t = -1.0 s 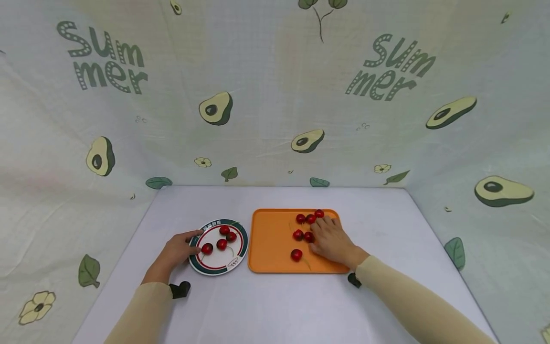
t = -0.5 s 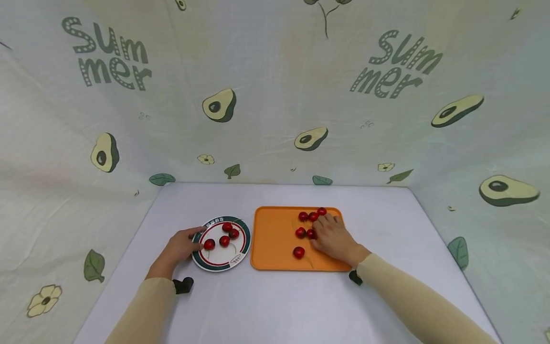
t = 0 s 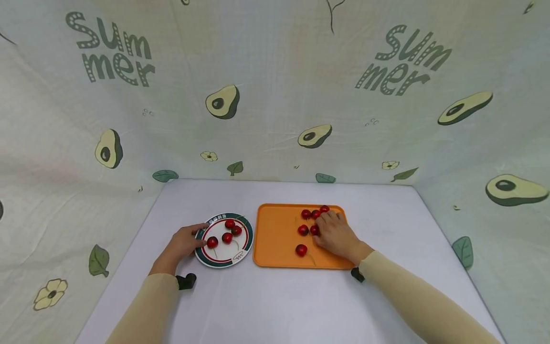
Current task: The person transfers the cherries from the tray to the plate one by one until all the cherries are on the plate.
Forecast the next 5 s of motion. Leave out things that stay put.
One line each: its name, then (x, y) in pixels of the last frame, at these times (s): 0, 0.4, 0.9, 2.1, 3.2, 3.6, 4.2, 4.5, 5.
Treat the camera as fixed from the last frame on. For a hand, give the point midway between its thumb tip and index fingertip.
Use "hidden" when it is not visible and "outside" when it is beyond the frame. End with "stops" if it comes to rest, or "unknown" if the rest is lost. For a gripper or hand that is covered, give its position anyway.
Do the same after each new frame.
red cherry: (315, 229) (317, 228) (313, 225) (276, 223) (239, 230) (237, 232) stops
right hand: (319, 235) (321, 232) (316, 227) (279, 225) (245, 232) (240, 233) (234, 232) (236, 231) (262, 224)

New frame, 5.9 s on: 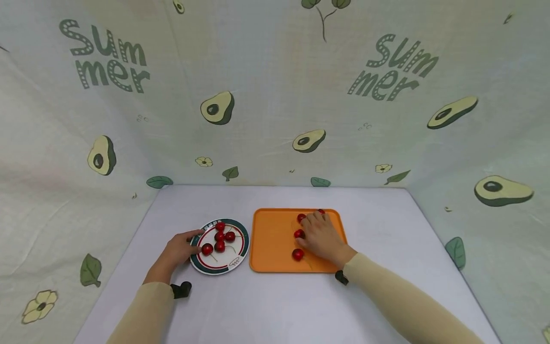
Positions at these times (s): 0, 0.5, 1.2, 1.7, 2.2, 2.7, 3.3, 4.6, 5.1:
red cherry: (299, 234) (299, 235) (299, 232) (296, 229) (277, 226) (250, 227) (237, 229) (230, 231) (230, 231)
right hand: (302, 236) (304, 238) (304, 234) (300, 231) (281, 229) (252, 231) (239, 233) (233, 233) (233, 233)

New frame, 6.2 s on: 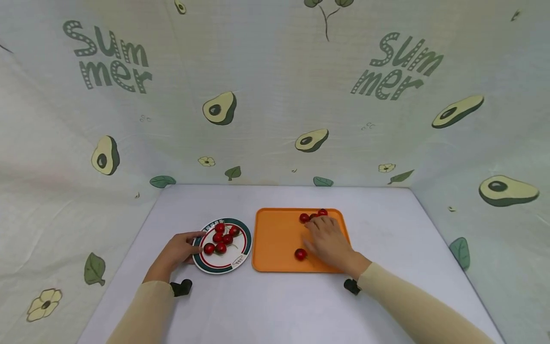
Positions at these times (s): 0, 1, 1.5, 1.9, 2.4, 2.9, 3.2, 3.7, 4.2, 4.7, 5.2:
red cherry: (300, 254) (300, 254) (307, 240) (308, 233) (300, 229) (282, 228) (266, 230) (243, 235) (239, 236) stops
right hand: (307, 238) (305, 259) (311, 243) (313, 235) (304, 231) (287, 231) (270, 232) (246, 237) (242, 238) (259, 233) (309, 219)

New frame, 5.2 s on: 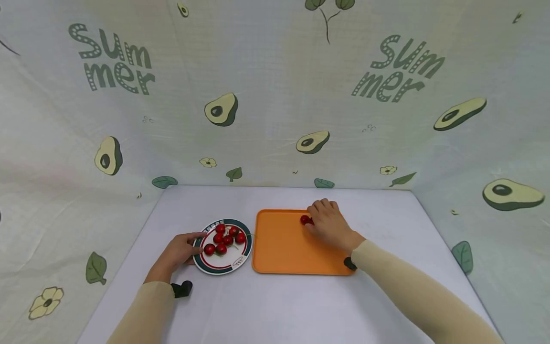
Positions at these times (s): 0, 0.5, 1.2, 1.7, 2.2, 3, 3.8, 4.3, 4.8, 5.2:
red cherry: (305, 220) (305, 220) (304, 221) (302, 221) (296, 224) (281, 227) (250, 238) (238, 243) stops
right hand: (310, 221) (309, 221) (308, 224) (305, 223) (300, 226) (286, 229) (252, 240) (241, 246) stops

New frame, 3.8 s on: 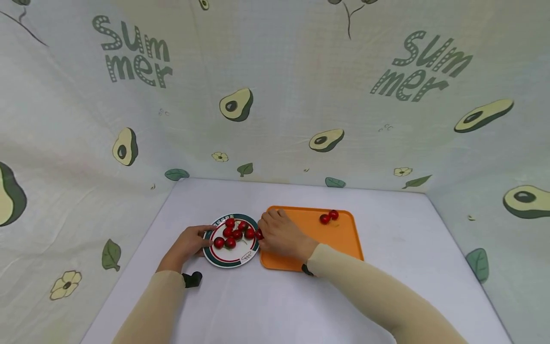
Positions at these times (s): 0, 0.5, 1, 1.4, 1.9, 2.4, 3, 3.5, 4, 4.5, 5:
red cherry: (260, 234) (248, 239) stops
right hand: (262, 237) (251, 242) (248, 243) (247, 243) (260, 236) (307, 217) (330, 219) (331, 221) (330, 221) (331, 221) (326, 220)

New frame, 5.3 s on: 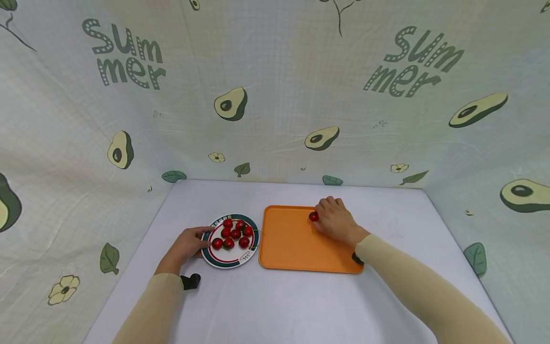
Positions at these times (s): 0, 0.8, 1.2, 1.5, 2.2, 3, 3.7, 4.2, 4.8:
red cherry: (314, 216) (301, 218) (292, 220) (285, 223) (270, 229) (243, 244) (237, 249) stops
right hand: (318, 219) (306, 221) (297, 222) (290, 226) (274, 231) (246, 245) (239, 251) (258, 238) (326, 209)

